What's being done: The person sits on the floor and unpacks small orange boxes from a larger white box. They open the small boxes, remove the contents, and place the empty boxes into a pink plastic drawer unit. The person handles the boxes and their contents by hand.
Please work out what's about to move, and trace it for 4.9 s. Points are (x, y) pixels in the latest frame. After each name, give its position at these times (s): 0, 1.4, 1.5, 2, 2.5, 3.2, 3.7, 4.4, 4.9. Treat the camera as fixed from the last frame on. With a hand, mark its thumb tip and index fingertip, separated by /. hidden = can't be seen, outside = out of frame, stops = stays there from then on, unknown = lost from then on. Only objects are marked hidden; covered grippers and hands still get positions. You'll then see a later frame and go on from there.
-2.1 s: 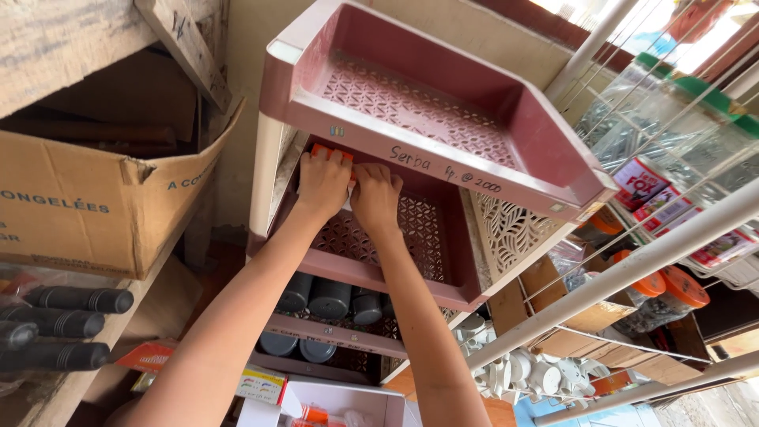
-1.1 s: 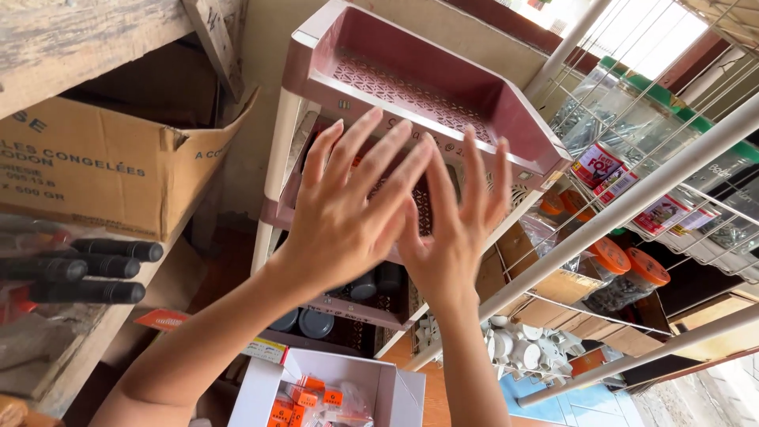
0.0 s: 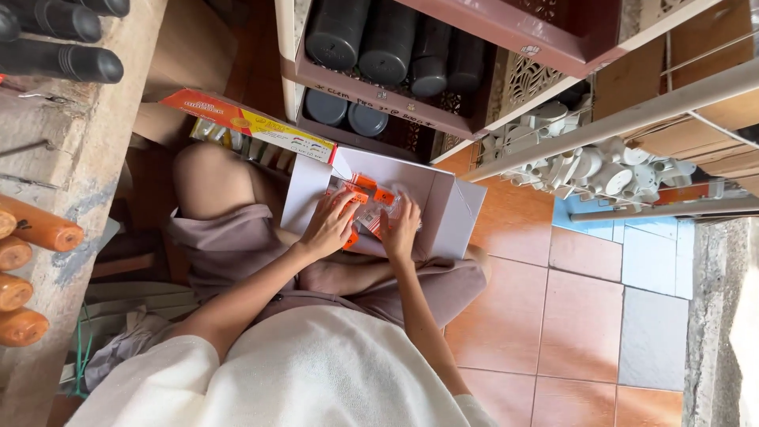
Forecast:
small orange and white glue box: (365, 190) (362, 234) (362, 234) (358, 238) (352, 242) (353, 247) (348, 239) (353, 247) (350, 249)
left hand: (350, 218)/(360, 204) (354, 250)/(357, 217) (352, 250)/(355, 217) (359, 255)/(359, 219) (351, 259)/(355, 223) (350, 260)/(353, 229) (351, 244)/(349, 219) (372, 257)/(364, 225) (362, 252)/(367, 223)
right hand: (382, 211)/(399, 190) (380, 229)/(380, 221) (378, 230)/(374, 220) (381, 237)/(367, 218) (375, 231)/(352, 221) (373, 227)/(363, 213) (354, 245)/(368, 217) (383, 246)/(388, 213) (375, 251)/(382, 226)

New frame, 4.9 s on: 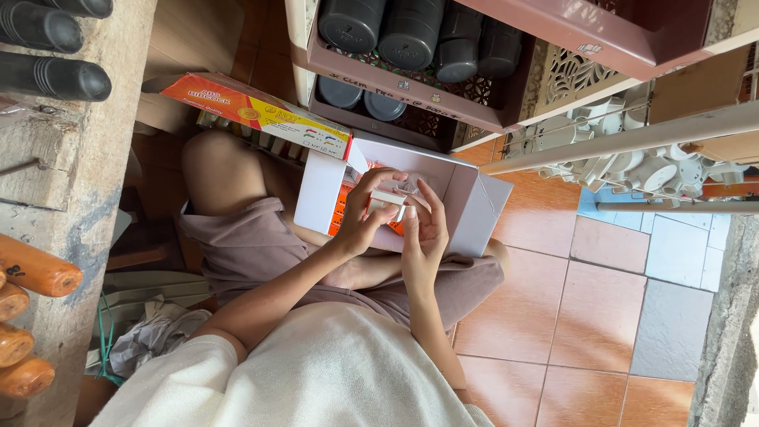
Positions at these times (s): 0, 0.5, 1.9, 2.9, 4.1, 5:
small orange and white glue box: (384, 205) (391, 203) (367, 187) (379, 181) (387, 187) (389, 175)
small white glue bottle: hidden hidden hidden (422, 197) (418, 190) (416, 179)
left hand: (398, 210)/(406, 177) (377, 195)/(414, 166) (334, 201)/(351, 167) (363, 184)/(386, 182) (379, 197)/(395, 186) (373, 169)/(395, 176)
right hand: (413, 210)/(422, 181) (422, 205)/(425, 179) (401, 199)/(395, 187) (442, 192)/(446, 176) (439, 158)/(437, 178) (451, 157)/(437, 164)

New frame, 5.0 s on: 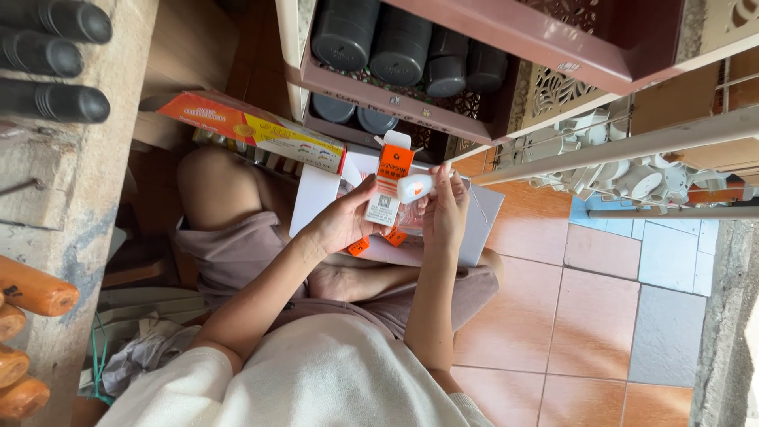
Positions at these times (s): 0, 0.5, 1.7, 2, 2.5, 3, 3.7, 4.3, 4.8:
small orange and white glue box: (389, 184) (387, 191) (373, 186) (364, 190) (372, 179) (369, 180) (367, 180) (374, 190) (379, 196)
small white glue bottle: (415, 187) (414, 184) (418, 194) (401, 187) (372, 180) (365, 180) (364, 180) (370, 189) (378, 196)
thin translucent nozzle tip: hidden hidden hidden hidden hidden hidden (422, 171) (418, 209) (436, 209)
left hand: (373, 178)/(394, 185) (372, 185)/(392, 187) (374, 202)/(378, 178) (371, 198)/(378, 173) (375, 200)/(377, 183) (369, 198)/(370, 183) (370, 200)/(370, 183) (372, 210)/(372, 191) (375, 210)/(379, 185)
right hand: (449, 165)/(435, 172) (450, 174)/(439, 168) (464, 189)/(456, 186) (433, 189)/(430, 187) (466, 176)/(447, 185) (393, 181)/(390, 171) (423, 189)/(421, 174) (436, 205)/(433, 199) (418, 207)/(425, 200)

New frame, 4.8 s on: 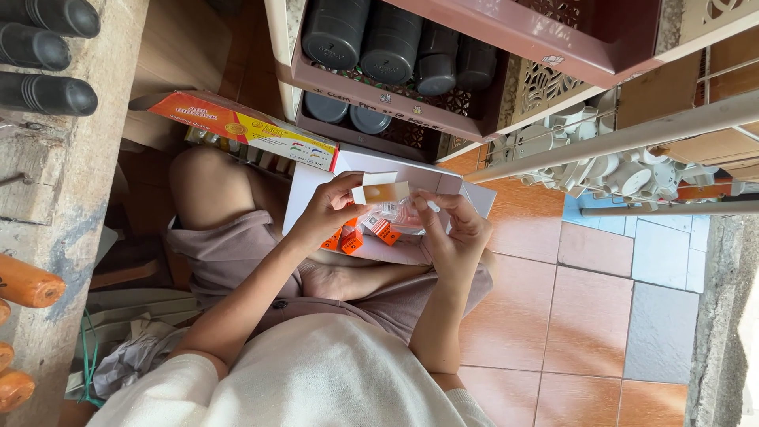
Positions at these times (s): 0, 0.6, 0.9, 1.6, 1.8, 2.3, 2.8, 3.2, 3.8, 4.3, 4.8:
small white glue bottle: (374, 193) hidden hidden hidden (362, 182) (364, 186) (366, 188) (369, 188) (373, 195) (369, 192) (363, 188)
thin translucent nozzle tip: (432, 205) (398, 207) (392, 208) (439, 224) (458, 221) hidden hidden hidden hidden hidden hidden
small orange and white glue box: hidden hidden hidden hidden hidden (402, 209) (405, 210) (409, 183) (392, 179) stops
clear plastic wrapper: (401, 217) (401, 217) (401, 217) (401, 217) (401, 217) (416, 194) (423, 188) (426, 181) (415, 181) stops
right hand: (414, 203)/(421, 196) (410, 217)/(412, 217) (411, 218)/(408, 218) (423, 215)/(417, 211) (436, 200)/(436, 196) (424, 211)/(426, 182) (414, 227)/(416, 179) (395, 203)/(418, 176) (421, 227)/(413, 226) (413, 229)/(415, 227) (409, 227)/(406, 219)

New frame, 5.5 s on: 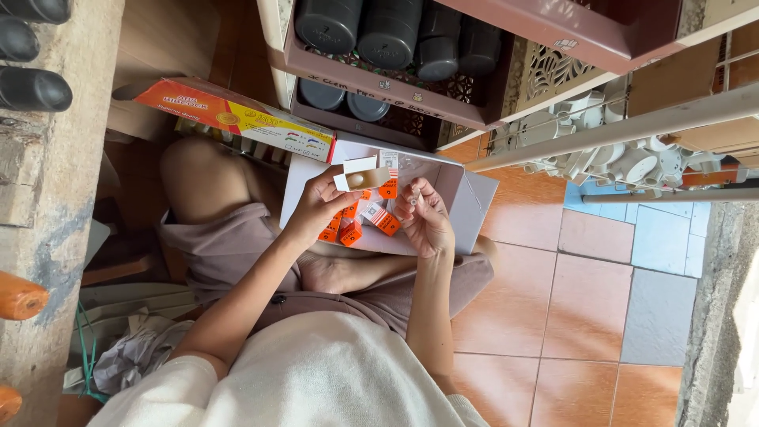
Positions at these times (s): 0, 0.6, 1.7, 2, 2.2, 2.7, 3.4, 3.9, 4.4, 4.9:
small orange and white glue box: (359, 179) (362, 184) (372, 189) (368, 189) (368, 191) (366, 201) (360, 201) (353, 201) (354, 206) (346, 205)
small white glue bottle: (356, 179) (359, 184) (366, 189) (363, 189) (364, 191) (365, 201) hidden hidden hidden hidden
thin translucent nozzle tip: (415, 197) (425, 211) hidden hidden (456, 195) (434, 211) hidden hidden hidden hidden
left hand: (362, 197)/(360, 172) (361, 202)/(361, 176) (370, 205)/(371, 182) (364, 204)/(365, 181) (366, 207)/(367, 183) (372, 215)/(374, 183) (365, 212)/(368, 178) (360, 208)/(362, 179) (368, 213)/(366, 178) (365, 213)/(366, 181)
right hand: (419, 197)/(415, 186) (428, 217)/(437, 212) (416, 218)/(412, 216) (418, 193)/(416, 177) (450, 195)/(457, 179) (432, 213)/(451, 193) (434, 194)/(450, 178) (437, 196)/(446, 188) (389, 211)/(399, 208) (350, 209)/(356, 196)

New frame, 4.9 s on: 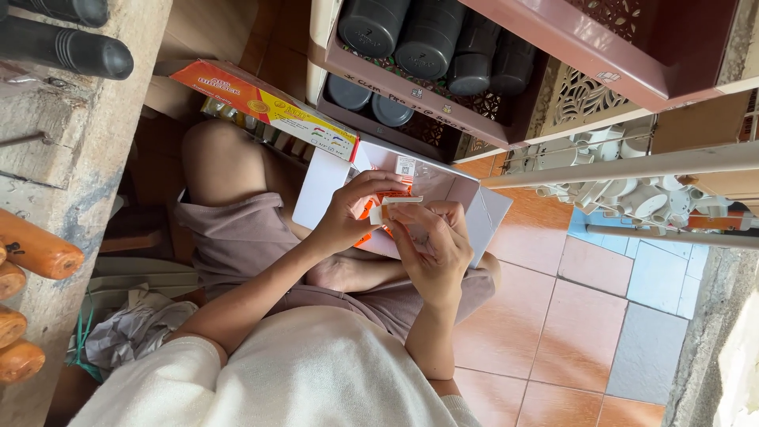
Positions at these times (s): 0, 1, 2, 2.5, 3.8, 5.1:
small orange and white glue box: (383, 209) (398, 216) (419, 194) (413, 203) (397, 213) (418, 212)
left hand: (398, 219)/(403, 186) (398, 221)/(411, 192) (406, 208)/(418, 159) (399, 212)/(423, 179) (392, 207)/(402, 171) (396, 224)/(416, 220)
right hand: (389, 214)/(399, 203) (410, 239)/(447, 204) (421, 198)/(457, 165) (407, 209)/(424, 185) (420, 192)/(421, 186) (409, 226)/(422, 220)

